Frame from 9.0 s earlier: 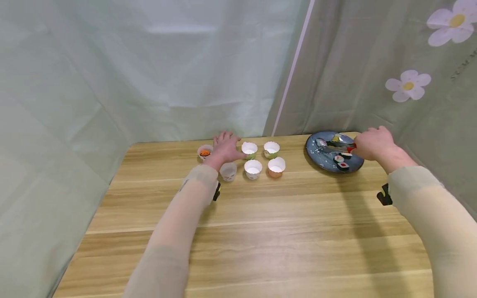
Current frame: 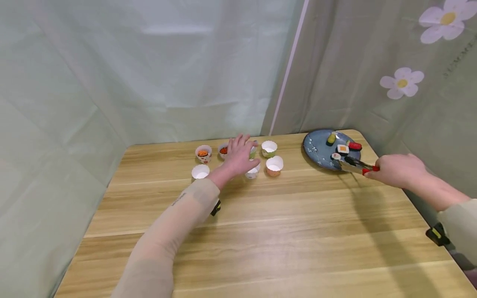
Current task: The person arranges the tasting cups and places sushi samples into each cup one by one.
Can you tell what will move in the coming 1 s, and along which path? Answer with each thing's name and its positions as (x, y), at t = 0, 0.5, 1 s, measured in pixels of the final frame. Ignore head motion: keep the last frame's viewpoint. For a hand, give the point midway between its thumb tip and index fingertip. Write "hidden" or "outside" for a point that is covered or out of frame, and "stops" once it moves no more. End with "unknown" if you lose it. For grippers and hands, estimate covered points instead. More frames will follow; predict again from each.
right hand: (368, 179) (368, 176) (372, 165)

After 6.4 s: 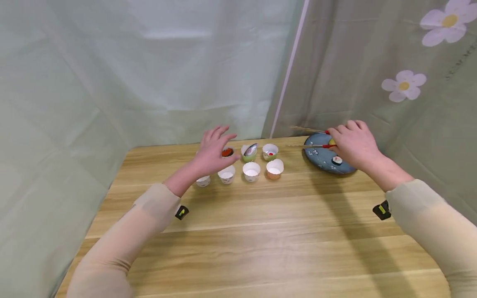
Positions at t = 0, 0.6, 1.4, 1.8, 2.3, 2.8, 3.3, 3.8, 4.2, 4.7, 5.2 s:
metal tongs with red handles: (323, 142) (333, 150) (362, 160) (369, 164) (368, 164) (362, 163) (359, 163) (357, 163) (356, 159) (355, 152) (357, 160)
left hand: (229, 146) (207, 163) (190, 174) stops
right hand: (323, 142) (340, 148) (370, 163) (383, 171) (380, 173) (372, 172) (367, 171) (366, 170) (366, 165) (364, 155) (366, 165)

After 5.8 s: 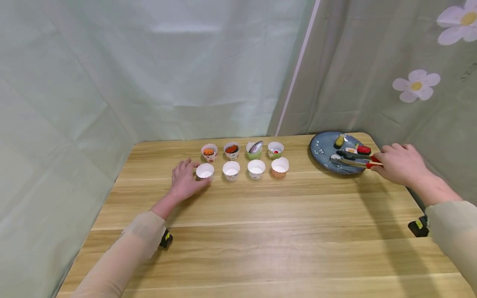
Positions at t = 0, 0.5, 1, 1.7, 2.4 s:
metal tongs with red handles: (361, 161) (359, 162) (361, 156) (336, 141) (284, 140)
sushi roll with pale center: (335, 157) (335, 157) (336, 152) (309, 139) (259, 142)
right hand: (368, 168) (367, 169) (370, 160) (345, 143) (288, 139)

